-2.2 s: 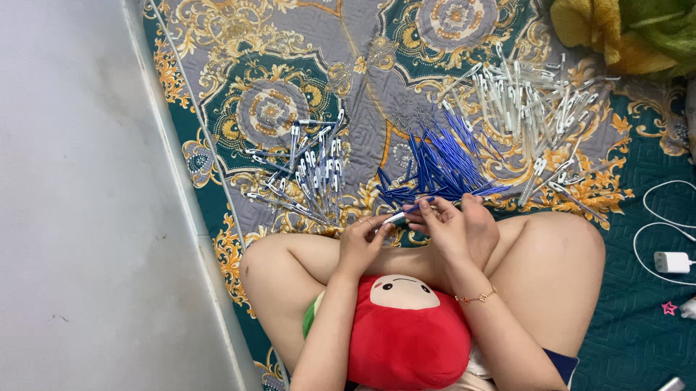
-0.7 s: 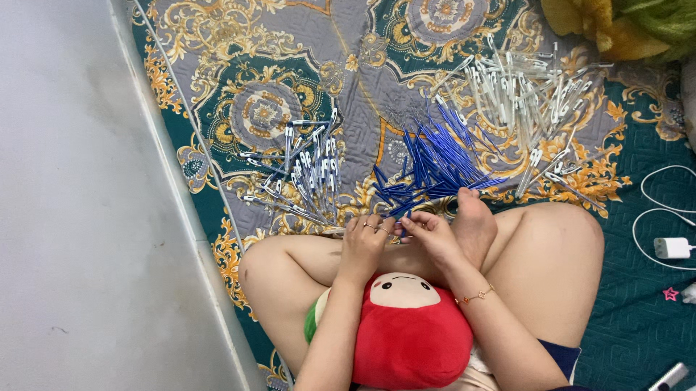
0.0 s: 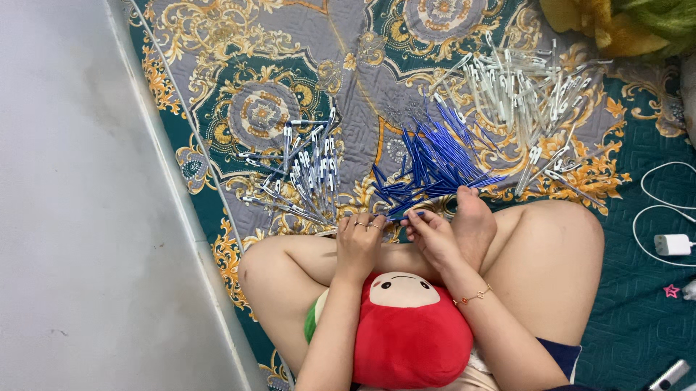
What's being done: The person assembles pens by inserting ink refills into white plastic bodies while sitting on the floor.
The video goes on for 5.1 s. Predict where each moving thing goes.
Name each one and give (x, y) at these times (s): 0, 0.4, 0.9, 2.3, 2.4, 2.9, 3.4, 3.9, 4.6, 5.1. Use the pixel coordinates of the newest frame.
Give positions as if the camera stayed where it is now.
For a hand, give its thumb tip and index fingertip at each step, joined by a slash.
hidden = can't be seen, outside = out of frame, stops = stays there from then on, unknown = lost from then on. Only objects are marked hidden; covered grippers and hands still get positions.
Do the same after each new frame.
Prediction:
clear pen body with white clip: (355, 227) (354, 228) (356, 229) (382, 227) (383, 227) (383, 228) (389, 226) (398, 246) (414, 312) (415, 312)
blue pen plunger: (400, 222) (399, 220) (402, 220) (400, 222) (401, 223) (403, 222) (415, 228) (432, 237) (473, 298) (473, 295)
left hand: (384, 223)/(383, 221) (383, 223)/(382, 221) (385, 225)/(385, 222) (388, 233)/(385, 214) (386, 233)/(386, 214) (391, 232)/(386, 209) (389, 234)/(392, 207) (393, 254)/(396, 234) (408, 317)/(407, 290) (411, 318)/(408, 290)
right hand: (409, 210)/(405, 213) (410, 209)/(406, 210) (401, 215)/(397, 214) (393, 224)/(385, 218) (392, 224)/(386, 214) (409, 212)/(388, 222) (406, 215)/(402, 229) (434, 235)/(421, 239) (479, 299)/(460, 292) (482, 297)/(461, 295)

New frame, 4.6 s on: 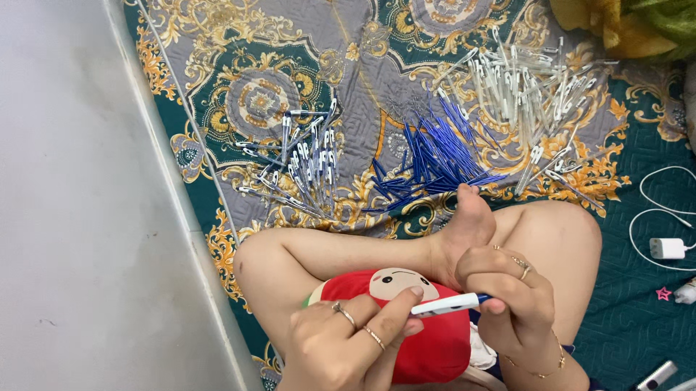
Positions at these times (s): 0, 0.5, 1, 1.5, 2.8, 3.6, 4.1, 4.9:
clear pen body with white clip: (419, 311) (420, 310) (291, 200) (238, 166) stops
left hand: (416, 317)/(415, 289) (417, 318)/(416, 289) (323, 208)/(300, 189) (407, 232)/(409, 229) (397, 228)/(398, 227) stops
right hand: (490, 301)/(467, 292) (493, 299)/(468, 295) (423, 242)/(422, 240) (389, 188)/(388, 176) (397, 180)/(398, 183) (394, 180)/(394, 178) (400, 175)/(400, 146) (481, 134)/(486, 127)

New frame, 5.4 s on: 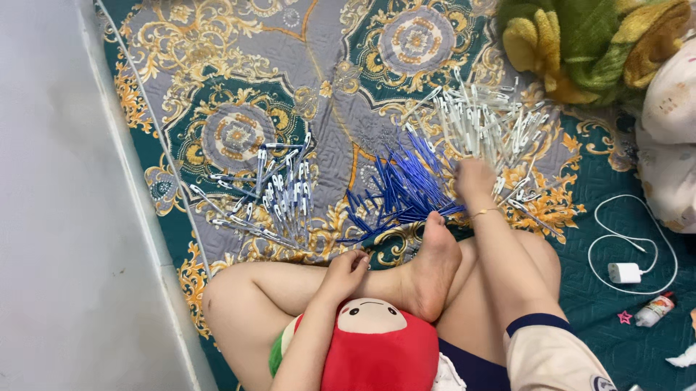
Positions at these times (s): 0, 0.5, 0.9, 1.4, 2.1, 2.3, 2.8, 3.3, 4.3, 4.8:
clear pen body with white clip: hidden hidden hidden (467, 171) (355, 241) (356, 225) (367, 237) (365, 237) (362, 247) (362, 248)
blue ink refill: hidden hidden hidden hidden (346, 226) (361, 216) (370, 229) (369, 226) (384, 219) (382, 222)
left hand: (367, 259)/(370, 258) (365, 260)/(371, 260) (366, 259)/(368, 258) (354, 247)/(364, 250) (345, 235)/(354, 228) (340, 231)/(354, 232) (360, 246)/(370, 255) (359, 246)/(369, 256) (364, 255)/(368, 255) (366, 256)/(368, 259)
right hand: (455, 178)/(457, 173) (491, 183)/(496, 185) (483, 196)/(483, 203) (448, 172)/(444, 176) (349, 240)/(343, 237) (368, 218)/(367, 213) (374, 214)/(367, 213) (372, 216)/(368, 215) (374, 230)/(369, 227) (373, 232)/(368, 229)

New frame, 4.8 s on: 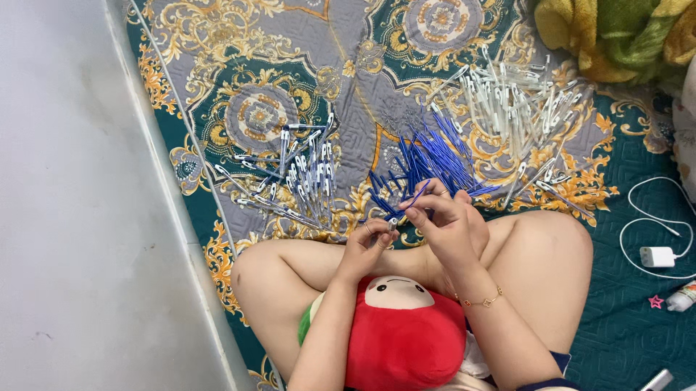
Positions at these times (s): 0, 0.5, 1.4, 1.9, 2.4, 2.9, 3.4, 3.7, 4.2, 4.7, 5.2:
clear pen body with white clip: (390, 226) (391, 227) (393, 221) (376, 247) (376, 249) (377, 250) (380, 233) (388, 237) stops
left hand: (394, 234)/(396, 237) (395, 234)/(397, 236) (396, 232)/(396, 228) (380, 222)/(388, 224) (386, 227)/(391, 220) (387, 231)/(391, 223) (387, 230)/(392, 217) (393, 233)/(401, 218) stops
right hand: (406, 207)/(401, 204) (401, 210)/(399, 206) (399, 210)/(393, 196) (391, 218)/(385, 217) (396, 215)/(391, 214) (397, 218)/(392, 217) (410, 200)/(411, 194) (419, 201)/(414, 192) (418, 198)/(417, 189) (413, 197)/(412, 188) (411, 197)/(412, 190)

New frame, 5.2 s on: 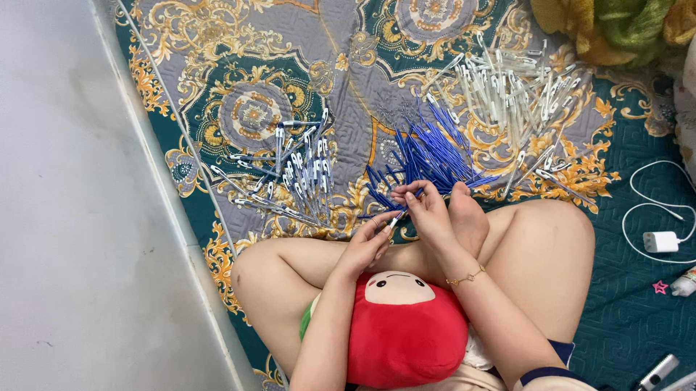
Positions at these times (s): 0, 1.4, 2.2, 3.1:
clear pen body with white clip: (387, 230) (382, 229) (380, 233) (399, 288)
blue pen plunger: (406, 210) (399, 209) (393, 215) (437, 252)
left hand: (391, 227)/(400, 211) (395, 227)/(398, 223) (396, 230)/(398, 221) (394, 306)/(400, 271)
right hand: (407, 190)/(408, 183) (405, 194)/(393, 191) (391, 213)/(382, 209) (444, 258)/(447, 248)

